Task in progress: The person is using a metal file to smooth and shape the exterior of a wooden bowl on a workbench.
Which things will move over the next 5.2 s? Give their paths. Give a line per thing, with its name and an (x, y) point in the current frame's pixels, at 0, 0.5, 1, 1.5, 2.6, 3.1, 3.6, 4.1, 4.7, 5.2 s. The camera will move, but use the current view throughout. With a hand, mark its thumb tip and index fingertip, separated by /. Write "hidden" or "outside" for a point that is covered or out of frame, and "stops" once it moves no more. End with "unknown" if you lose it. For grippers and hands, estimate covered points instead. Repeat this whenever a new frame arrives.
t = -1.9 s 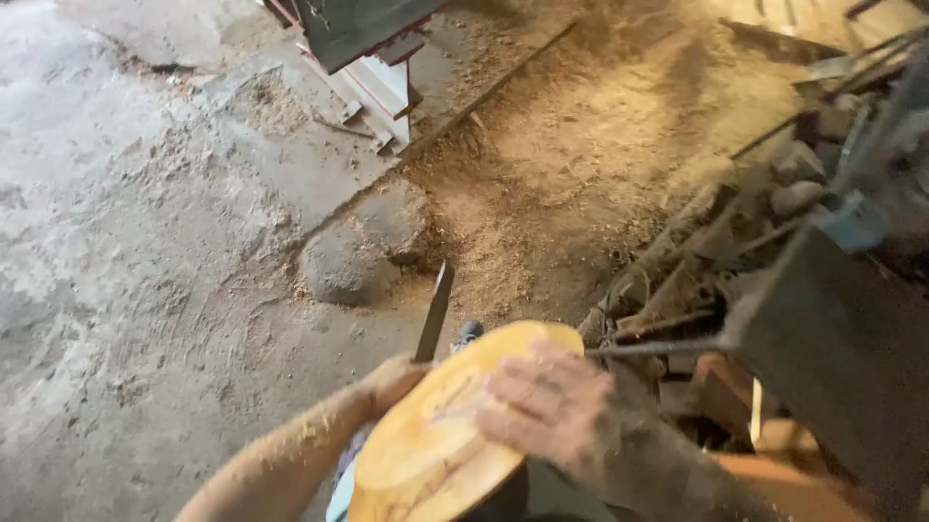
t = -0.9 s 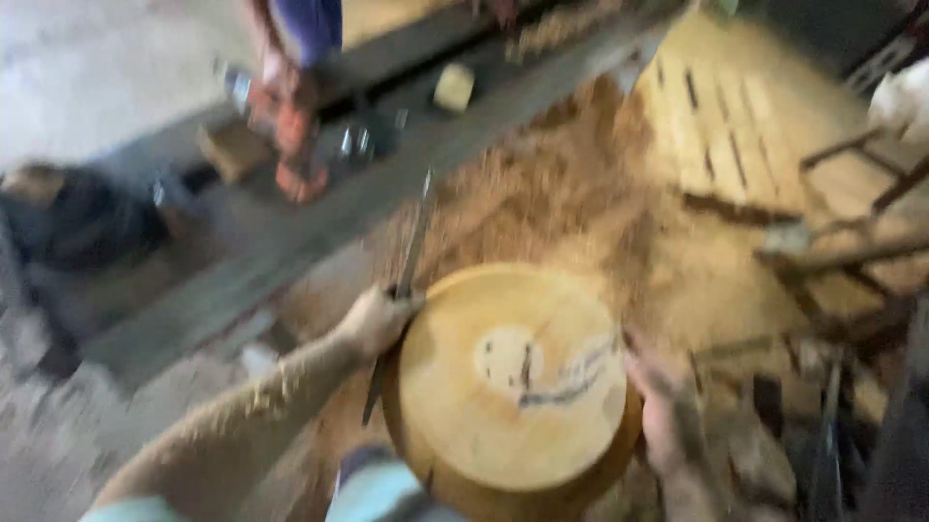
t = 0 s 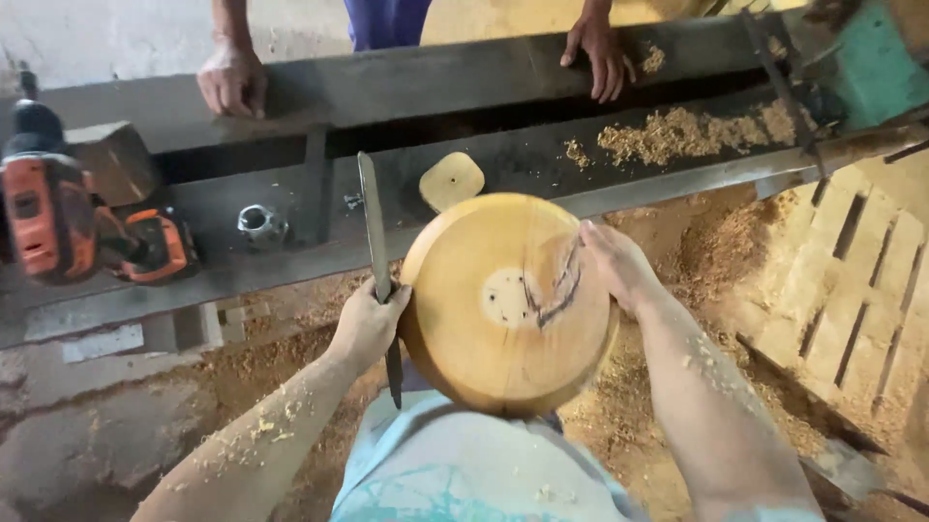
round wooden bowl: (508, 303) (513, 217) (559, 173) (537, 207) (535, 197) (540, 194) (547, 180) (544, 185) stops
flat metal file: (382, 280) (377, 260) (446, 242) (422, 264) (451, 271) (395, 222) (391, 186) (395, 184) (402, 184) (409, 184)
left hand: (408, 291)/(398, 301) (426, 267)/(412, 267) (493, 230)/(494, 239) (463, 251)/(452, 263) (483, 265)/(477, 277) (409, 238)/(404, 200) (400, 207)/(402, 178) (400, 202)/(404, 177) (406, 197)/(408, 178) (415, 199)/(416, 177)
right hand: (563, 222)/(555, 237) (608, 180)/(582, 181) (603, 108)/(589, 103) (573, 118)/(550, 138) (584, 126)/(581, 142) (581, 127)/(580, 141) (584, 122)/(582, 138) (579, 127)/(580, 140) stops

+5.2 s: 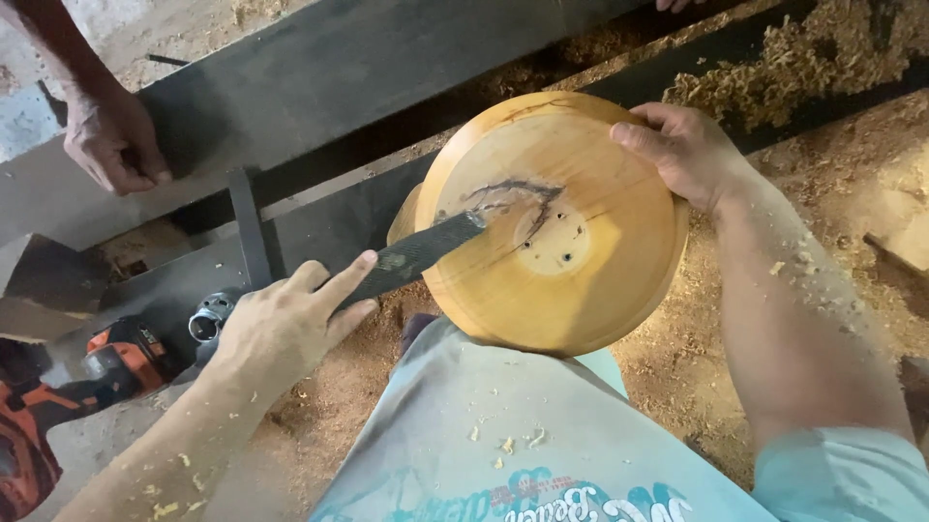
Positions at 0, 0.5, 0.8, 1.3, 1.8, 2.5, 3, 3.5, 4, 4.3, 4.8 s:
flat metal file: (356, 281) (335, 293) (337, 296) (354, 288) (349, 292) (364, 284) (354, 292) (362, 292) (366, 295) (371, 299) (384, 294)
left hand: (365, 309)/(367, 259) (348, 319)/(349, 268) (348, 319)/(351, 267) (367, 312)/(368, 264) (366, 317)/(365, 265) (377, 311)/(376, 260) (368, 318)/(367, 264) (376, 319)/(373, 266) (382, 321)/(379, 268) (386, 324)/(381, 269) (397, 320)/(392, 266)

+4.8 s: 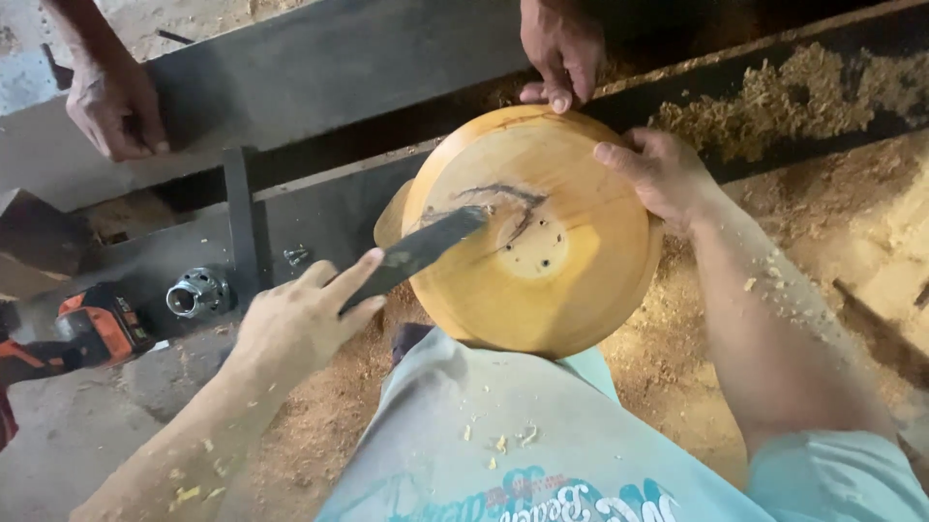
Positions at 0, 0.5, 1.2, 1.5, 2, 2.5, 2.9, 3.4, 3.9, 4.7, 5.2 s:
flat metal file: (366, 283) (373, 274) (360, 254) (361, 255) (353, 253) (349, 255) (346, 258) (355, 250) (361, 233) (390, 232) (395, 242)
left hand: (376, 309)/(377, 257) (385, 300)/(387, 251) (371, 276)/(375, 226) (368, 280)/(375, 229) (359, 275)/(364, 225) (358, 280)/(365, 230) (360, 283)/(364, 233) (369, 273)/(376, 227) (369, 259)/(378, 210) (395, 260)/(401, 209) (401, 267)/(408, 219)
right hand: (586, 150)/(606, 168) (592, 150)/(608, 166) (588, 150)/(606, 167) (592, 147)/(606, 161) (618, 135)/(608, 159) (637, 201)/(627, 212) (639, 185)/(635, 193) (638, 179)/(636, 190) (636, 187)/(637, 197) stops

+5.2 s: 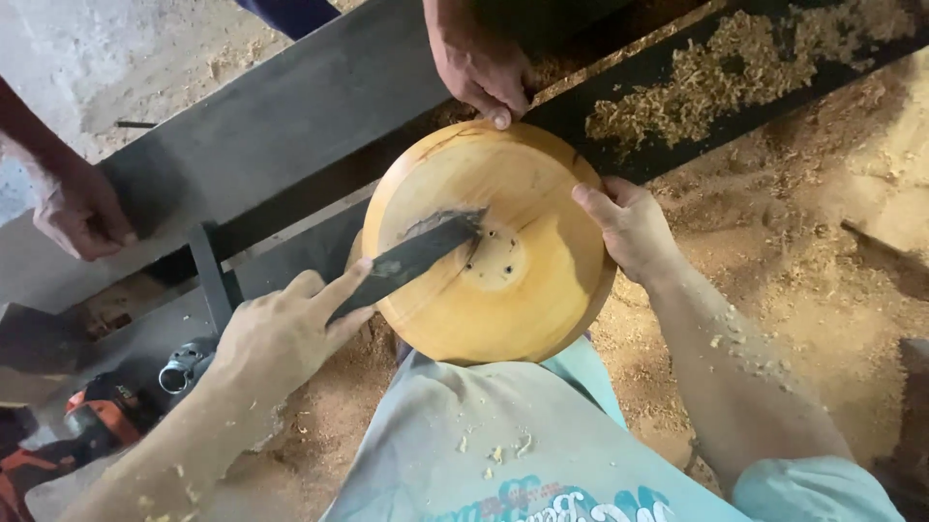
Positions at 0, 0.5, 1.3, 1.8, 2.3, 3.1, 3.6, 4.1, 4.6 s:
flat metal file: (353, 293) (369, 290) (341, 364) (329, 343) (339, 330) (329, 330) (340, 322) (342, 330) (351, 315)
left hand: (363, 317)/(363, 267) (385, 308)/(381, 265) (370, 386)/(345, 307) (352, 356)/(343, 307) (365, 340)/(353, 288) (352, 341)/(344, 289) (362, 332)/(355, 276) (367, 338)/(355, 289) (374, 329)/(368, 274)

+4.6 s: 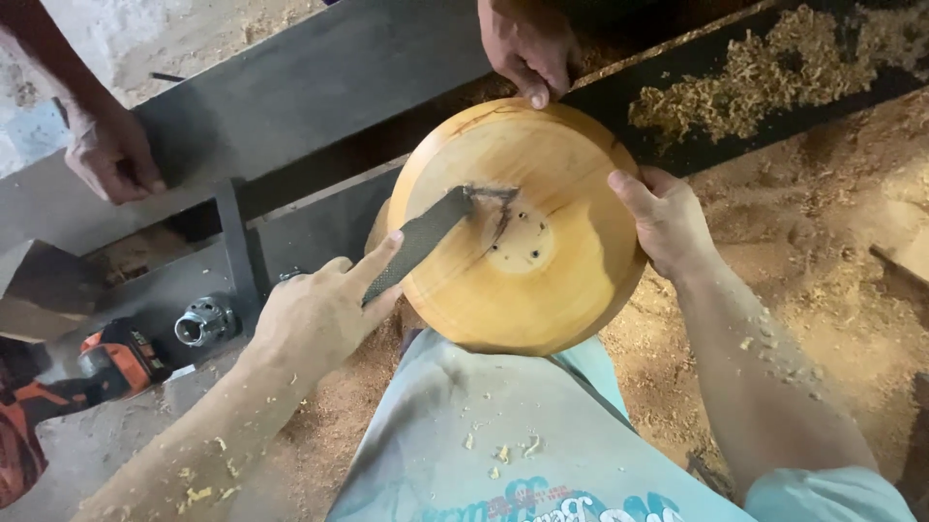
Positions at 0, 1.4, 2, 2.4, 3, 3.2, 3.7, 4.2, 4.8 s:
flat metal file: (373, 281) (388, 273) (410, 273) (404, 275) (404, 279) (418, 271) (403, 276) stops
left hand: (396, 297)/(393, 242) (410, 289)/(406, 239) (430, 283)/(433, 234) (428, 288)/(425, 238) (426, 292)/(424, 239) (437, 281)/(439, 229) (423, 289)/(423, 238) stops

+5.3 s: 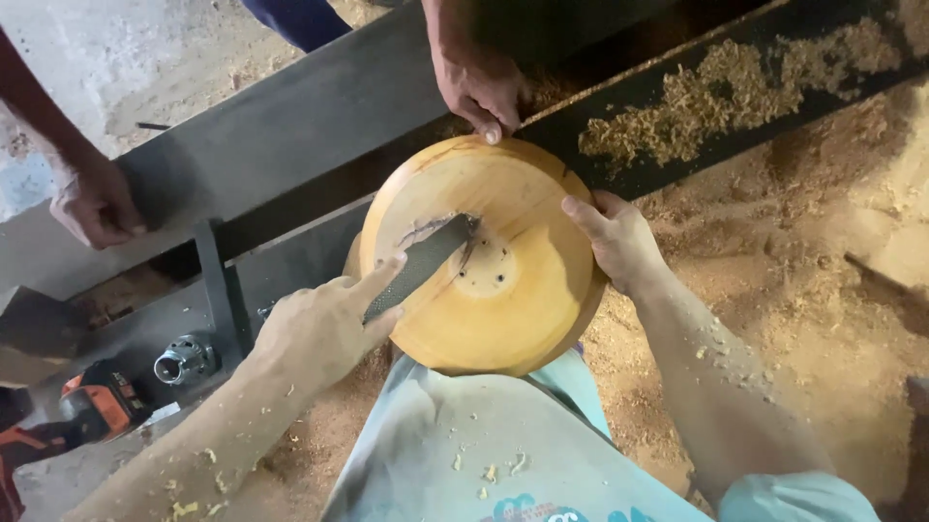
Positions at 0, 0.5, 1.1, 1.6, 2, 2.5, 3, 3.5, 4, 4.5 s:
flat metal file: (374, 304) (305, 401) (278, 489) (348, 520) (319, 472) (394, 363) (424, 329) (435, 313) (448, 303) (432, 303)
left hand: (397, 312)/(393, 265) (313, 378)/(324, 323) (255, 471)/(281, 404) (387, 489)/(346, 456) (389, 407)/(366, 380) (456, 313)/(449, 282) (477, 276)/(477, 244) (482, 259)/(484, 229) (490, 227)/(487, 199) (490, 231)/(494, 208)
right hand: (562, 202)/(573, 208) (567, 199)/(569, 217) (565, 201)/(570, 220) (582, 206)/(579, 210) (577, 202)/(581, 204) (572, 207)/(578, 213) stops

